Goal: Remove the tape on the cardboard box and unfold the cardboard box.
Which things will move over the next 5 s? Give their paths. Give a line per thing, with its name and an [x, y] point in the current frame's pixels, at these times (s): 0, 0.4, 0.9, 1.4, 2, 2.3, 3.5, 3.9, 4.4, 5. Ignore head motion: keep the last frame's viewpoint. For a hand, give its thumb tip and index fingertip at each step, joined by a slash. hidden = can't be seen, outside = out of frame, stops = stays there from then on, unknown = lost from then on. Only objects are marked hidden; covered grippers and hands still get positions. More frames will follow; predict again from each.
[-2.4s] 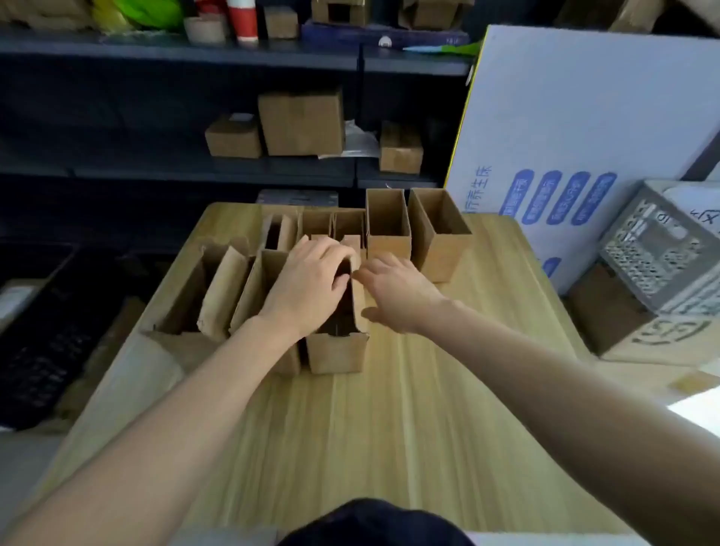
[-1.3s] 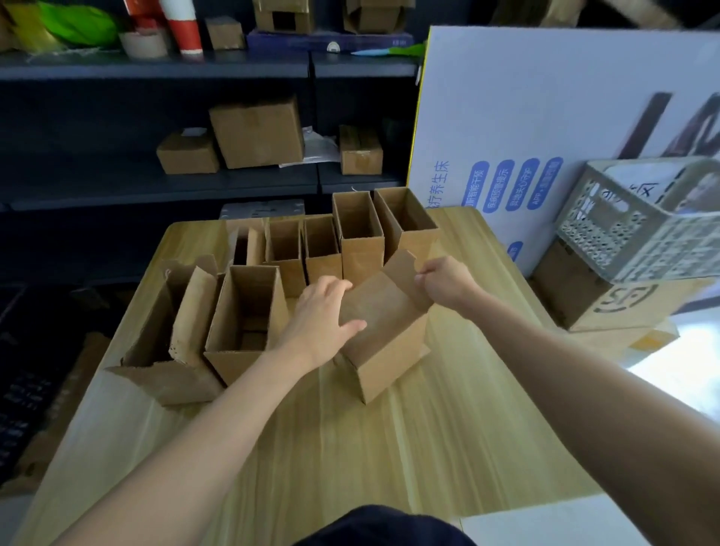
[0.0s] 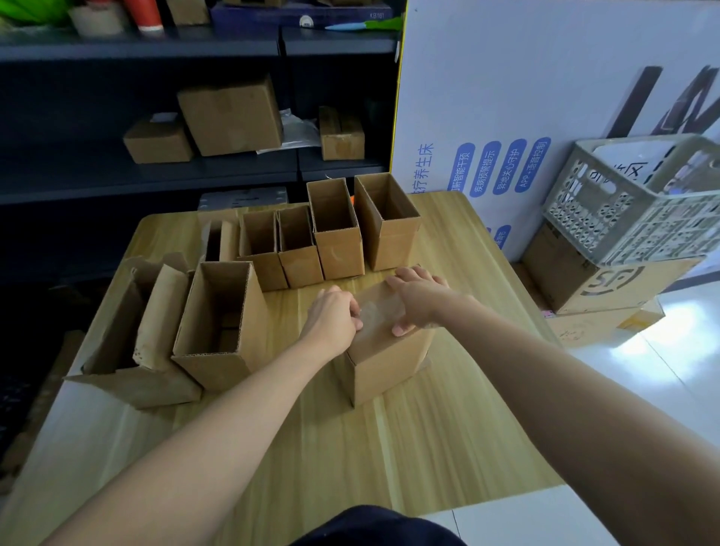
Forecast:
brown cardboard box with thumb notch: [388, 343] [388, 344] [387, 345] [388, 343] [385, 385] [388, 383] [402, 347] stops
left hand: [359, 314]/[356, 303] [361, 316]/[360, 299] [386, 355]/[360, 304] [344, 299]/[341, 313] [371, 384]/[347, 343] [369, 395]/[351, 340] [359, 305]/[360, 300] [376, 318]/[375, 313] [374, 316]/[375, 316] [389, 327]/[384, 306]
right hand: [391, 329]/[385, 275] [390, 330]/[386, 278] [390, 328]/[383, 276] [397, 299]/[422, 274] [415, 367]/[427, 344] [421, 370]/[439, 363] [386, 329]/[387, 278] [401, 345]/[397, 279] stops

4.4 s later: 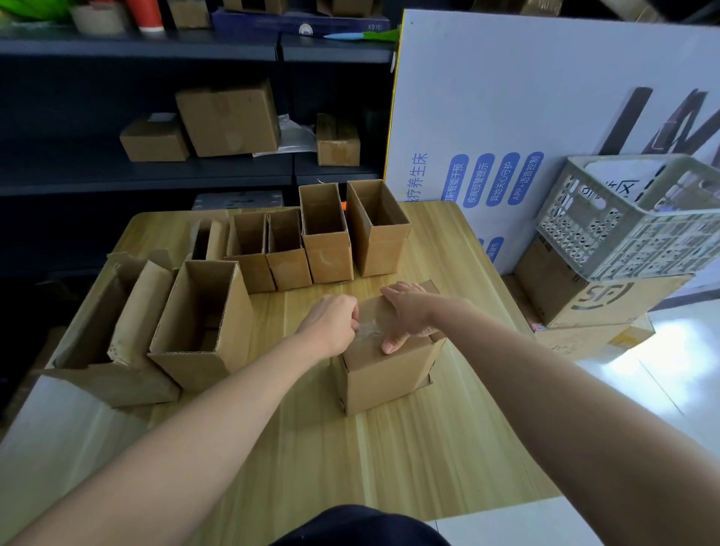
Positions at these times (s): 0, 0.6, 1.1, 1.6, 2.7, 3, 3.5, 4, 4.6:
brown cardboard box with thumb notch: [388, 353] [388, 354] [382, 349] [355, 336] [364, 359] [359, 356] [355, 360] stops
strip of clear tape: [366, 330] [360, 321] [333, 318] [344, 288] [317, 312] [317, 327] [323, 321] [301, 331] [308, 326]
left hand: [356, 320]/[357, 320] [369, 331]/[365, 309] [328, 306]/[327, 308] [307, 271]/[313, 270] [372, 339]/[341, 323] [302, 308]/[304, 315] [342, 325]/[316, 313] [291, 327]/[283, 330] [320, 330]/[302, 330]
right hand: [379, 353]/[381, 286] [379, 350]/[379, 286] [358, 356]/[348, 282] [359, 337]/[360, 262] [375, 381]/[382, 307] [384, 381]/[382, 309] [381, 382]/[378, 312] [362, 376]/[364, 306] [352, 376]/[362, 308]

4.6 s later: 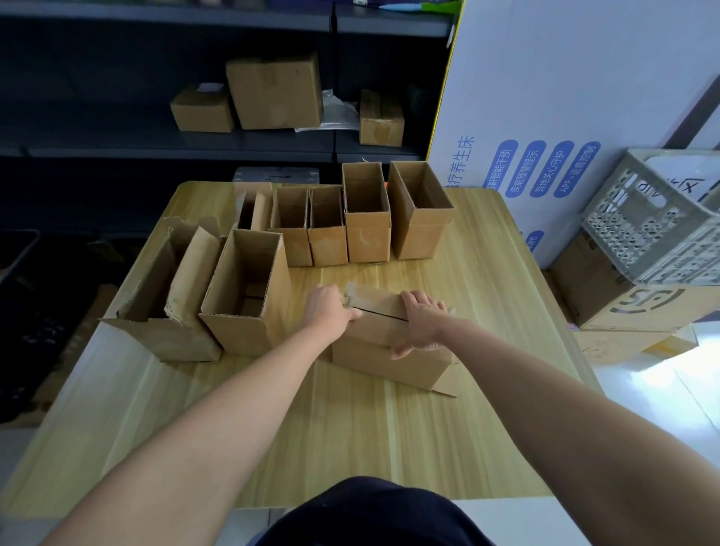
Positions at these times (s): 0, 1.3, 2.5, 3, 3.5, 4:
brown cardboard box with thumb notch: [390, 341] [450, 315] [436, 317] [445, 313] [438, 309] [435, 297]
strip of clear tape: [349, 302] [369, 346] [376, 387] stops
left hand: [359, 307]/[341, 306] [358, 357]/[361, 355] [372, 296]/[365, 295] [406, 280]/[392, 294] [411, 309]/[387, 277] [410, 290]/[378, 280]
right hand: [388, 355]/[400, 290] [449, 337]/[466, 274] [430, 339]/[442, 274] [456, 293]/[488, 275] [462, 317]/[487, 292] [453, 284]/[498, 261]

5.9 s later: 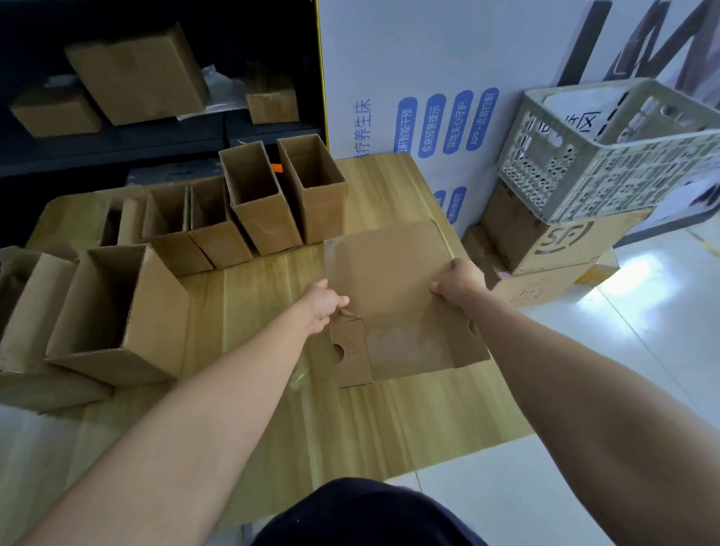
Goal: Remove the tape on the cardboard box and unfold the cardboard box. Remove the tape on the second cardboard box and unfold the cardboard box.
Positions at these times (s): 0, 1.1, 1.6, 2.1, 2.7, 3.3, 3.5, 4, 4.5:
brown cardboard box with thumb notch: [399, 302] [396, 279] stops
plain brown cardboard box: [122, 315] [122, 315] [138, 331] [140, 316] [237, 286] [271, 302] [270, 305] [269, 305] [268, 299]
strip of clear tape: hidden hidden hidden hidden [174, 283] [216, 292] [215, 295] [211, 294] [169, 310]
left hand: [350, 305]/[332, 284] [343, 273]/[354, 264] [109, 271]/[119, 242] [21, 313]/[34, 282] [149, 289]/[145, 266] [202, 287]/[202, 290] [208, 291]/[209, 296] [207, 287]/[207, 295] [156, 303]/[142, 303]
right hand: [432, 283]/[448, 273] [382, 272]/[383, 256] [146, 306]/[143, 274] [98, 322]/[112, 326] [236, 247]/[246, 250] [236, 313]/[241, 251] stops

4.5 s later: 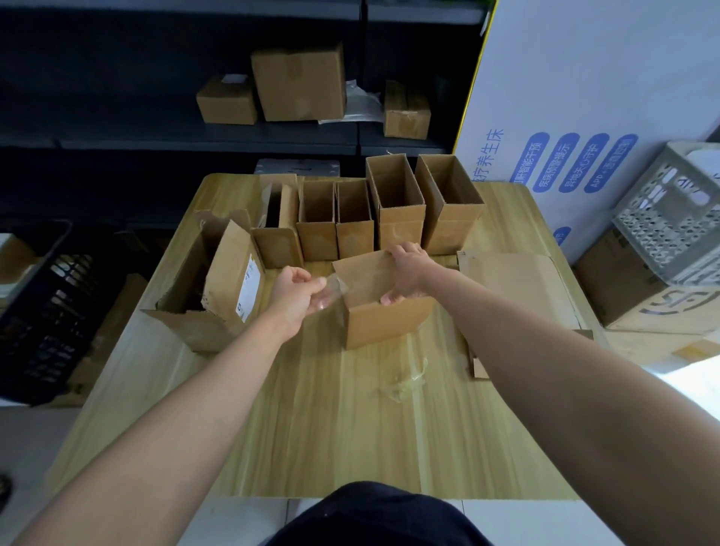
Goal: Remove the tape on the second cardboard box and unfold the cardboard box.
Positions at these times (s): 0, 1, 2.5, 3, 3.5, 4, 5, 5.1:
plain brown cardboard box: [384, 298] [377, 276] [381, 303] [377, 304] [375, 302] stops
strip of clear tape: [332, 289] [335, 254] [380, 287] [359, 278] [342, 279] [347, 286] [342, 283] [318, 280]
left hand: [323, 281]/[313, 279] [324, 249]/[323, 252] [370, 275]/[372, 257] [348, 270]/[353, 269] [321, 274]/[327, 259] [337, 277]/[339, 285] [328, 274]/[326, 272] [296, 275]/[292, 276]
right hand: [381, 302]/[387, 246] [359, 293]/[367, 219] [393, 287]/[396, 250] [394, 289]/[396, 252] [388, 288]/[393, 255] stops

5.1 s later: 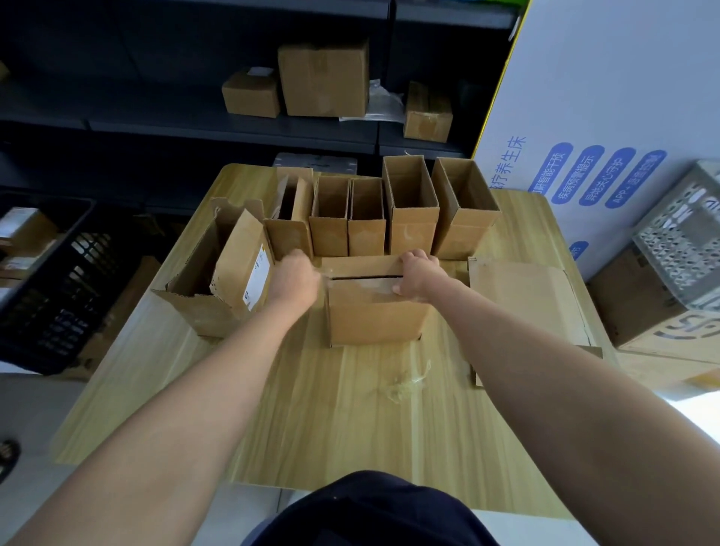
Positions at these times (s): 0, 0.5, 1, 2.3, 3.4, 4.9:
plain brown cardboard box: [377, 301] [375, 301] [375, 304] [519, 288] [502, 297] [429, 308]
strip of clear tape: [325, 275] [318, 277] [323, 284] [367, 277] [410, 393] [401, 402]
left hand: [304, 267]/[301, 268] [309, 269]/[316, 275] [322, 290]/[307, 282] [337, 276]/[343, 268] [394, 376]/[396, 360] [396, 268]/[387, 284]
right hand: [397, 289]/[404, 258] [395, 287]/[385, 250] [370, 324]/[361, 252] [517, 308]/[544, 246] [500, 323]/[525, 258] [451, 272]/[469, 263]

